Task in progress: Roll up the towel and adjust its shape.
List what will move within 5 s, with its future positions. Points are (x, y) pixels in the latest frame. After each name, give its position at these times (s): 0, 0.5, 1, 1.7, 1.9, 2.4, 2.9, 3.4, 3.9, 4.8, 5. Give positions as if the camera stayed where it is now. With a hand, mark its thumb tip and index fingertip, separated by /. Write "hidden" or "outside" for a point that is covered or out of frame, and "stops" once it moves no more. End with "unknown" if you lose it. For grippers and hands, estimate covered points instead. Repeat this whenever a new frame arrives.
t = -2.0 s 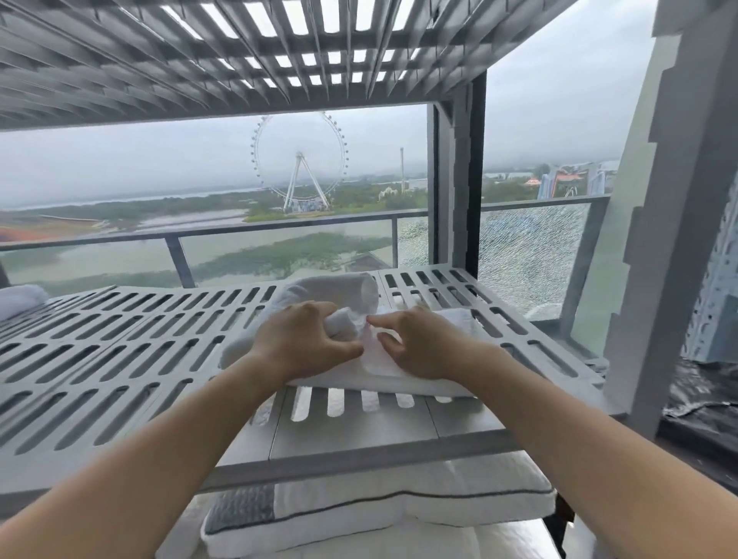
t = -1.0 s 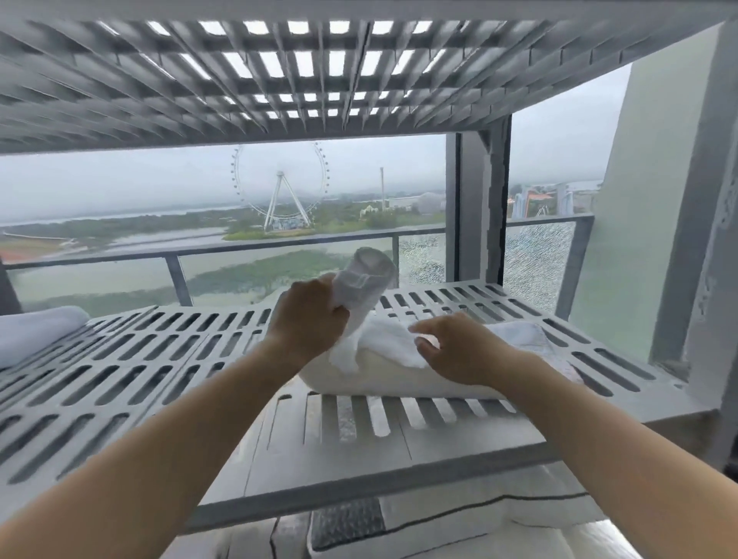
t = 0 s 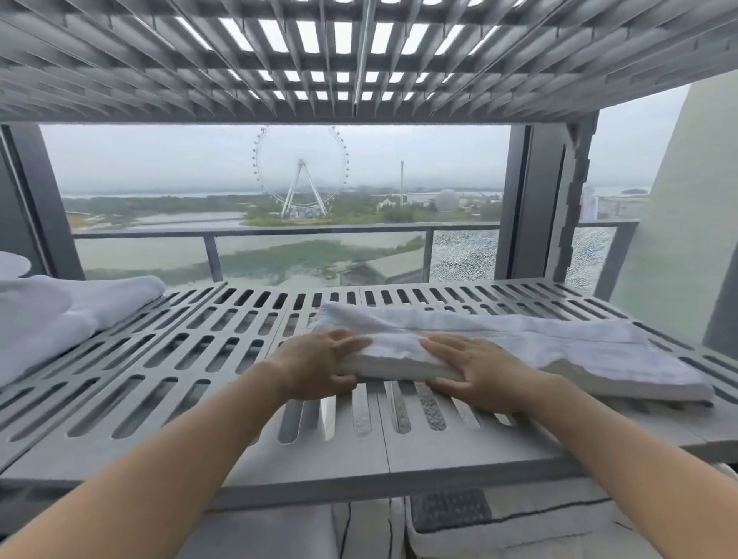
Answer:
white towel: (496, 341) (501, 342) (473, 342) (462, 347) (453, 343) (460, 343) (478, 349) (469, 348) (493, 338) (560, 330) (561, 328)
left hand: (359, 374)/(373, 336) (374, 364)/(387, 345) (410, 366)/(429, 344) (426, 352)/(416, 327) (425, 352)/(416, 327) (395, 363)/(385, 334) (300, 393)/(320, 348) (300, 338)/(290, 328) (357, 318)/(334, 261) (523, 339)/(540, 306) (494, 336)/(484, 297)
right hand: (425, 378)/(416, 334) (451, 378)/(433, 334) (516, 368)/(474, 331) (478, 343)/(465, 325) (452, 346)/(445, 325) (431, 343)/(427, 329) (365, 391)/(360, 346) (335, 367)/(340, 366) (445, 340)/(446, 351) (587, 324)/(576, 313) (630, 314)/(618, 300)

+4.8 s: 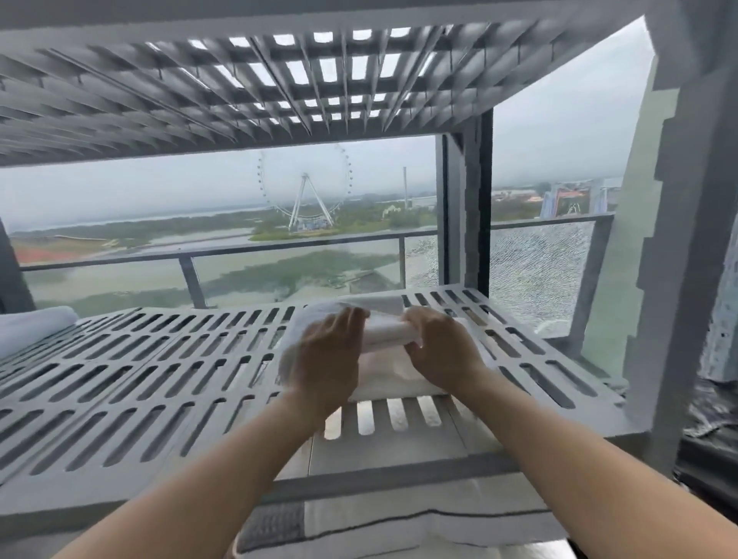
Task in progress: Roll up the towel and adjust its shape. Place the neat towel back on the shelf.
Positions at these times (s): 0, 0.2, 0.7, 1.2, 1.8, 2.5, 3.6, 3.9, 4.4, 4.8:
white towel: (383, 343) (388, 341) (370, 349) (348, 343) (350, 342) (353, 354) (341, 348) (346, 350) (346, 352) (351, 345)
left hand: (345, 354)/(360, 321) (320, 353)/(314, 315) (301, 352)/(313, 318) (294, 360)/(301, 324) (301, 359)/(326, 314) (323, 313)/(338, 317) (316, 384)/(314, 349) (318, 383)/(313, 342) (314, 386)/(309, 378) (294, 379)/(296, 370)
right hand: (413, 335)/(405, 326) (457, 324)/(447, 310) (427, 353)/(409, 348) (397, 342)/(374, 334) (374, 357)/(359, 323) (356, 304)/(348, 300) (363, 379)/(357, 345) (396, 366)/(368, 333) (375, 371)/(367, 336) (407, 357)/(380, 336)

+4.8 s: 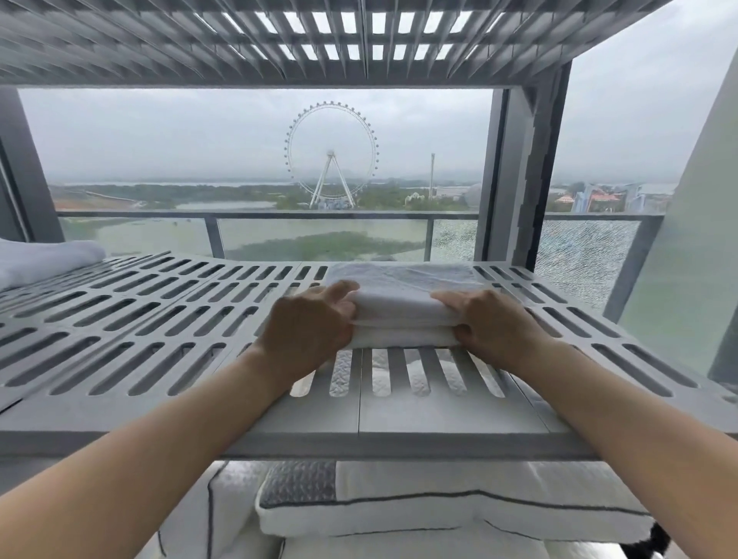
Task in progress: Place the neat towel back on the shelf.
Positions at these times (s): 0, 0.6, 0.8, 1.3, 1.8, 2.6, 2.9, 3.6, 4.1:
white towel: (401, 302) (400, 301) (400, 300) (400, 296) (404, 301) (389, 291) (429, 294) (440, 298) (432, 299)
left hand: (336, 331)/(339, 322) (341, 341)/(332, 328) (330, 317)/(339, 306) (362, 329)/(369, 281) (400, 298)/(393, 282) (326, 330)/(368, 283) (422, 338)/(427, 297) (375, 296)/(409, 278) (361, 312)/(400, 285)
right hand: (464, 321)/(432, 297) (472, 322)/(433, 286) (479, 319)/(437, 292) (417, 319)/(409, 302) (420, 293)/(415, 281) (412, 341)/(373, 302) (454, 341)/(428, 290) (492, 326)/(463, 278) (501, 321)/(462, 278)

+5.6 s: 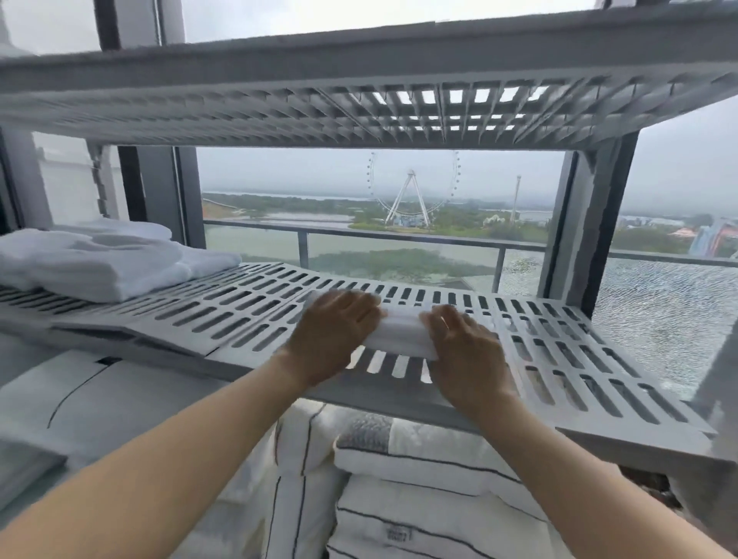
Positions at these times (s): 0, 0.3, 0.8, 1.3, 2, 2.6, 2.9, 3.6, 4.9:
white towel: (400, 328) (243, 362) outside (34, 207) (119, 186) (166, 199) (178, 237) (172, 236) (185, 243)
left hand: (348, 334)/(377, 315) (155, 374)/(209, 340) outside outside/(1, 183) (95, 191)/(103, 170) (142, 201)/(157, 188) (155, 243)/(172, 235) (157, 244)/(178, 230) (182, 243)/(194, 235)
right hand: (436, 357)/(426, 317) (302, 390)/(278, 343) (66, 343)/(27, 296) (94, 219)/(62, 186) (144, 198)/(131, 174) (186, 211)/(179, 194) (190, 259)/(187, 243) (175, 246)/(175, 231) (184, 239)/(195, 237)

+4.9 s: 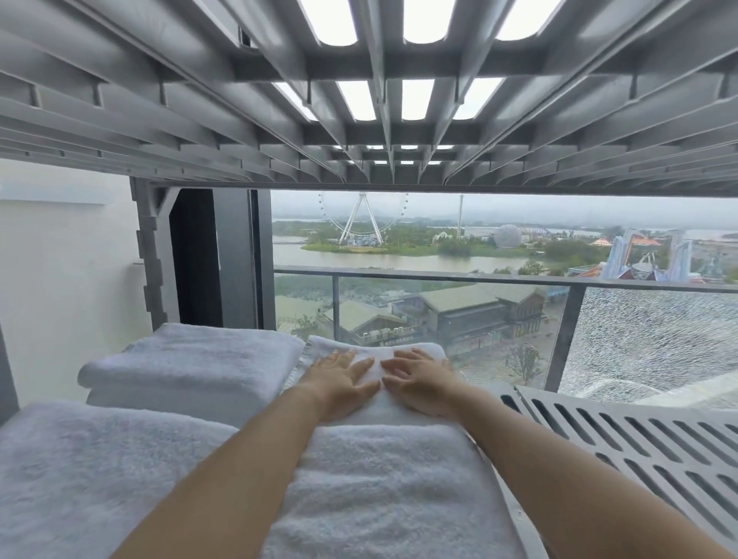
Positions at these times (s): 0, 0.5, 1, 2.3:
left hand: (378, 381)/(373, 354) (370, 381)/(370, 365) (377, 384)/(375, 365) (358, 439)/(372, 422)
right hand: (382, 373)/(378, 358) (381, 377)/(385, 356) (393, 374)/(390, 359) (361, 425)/(366, 397)

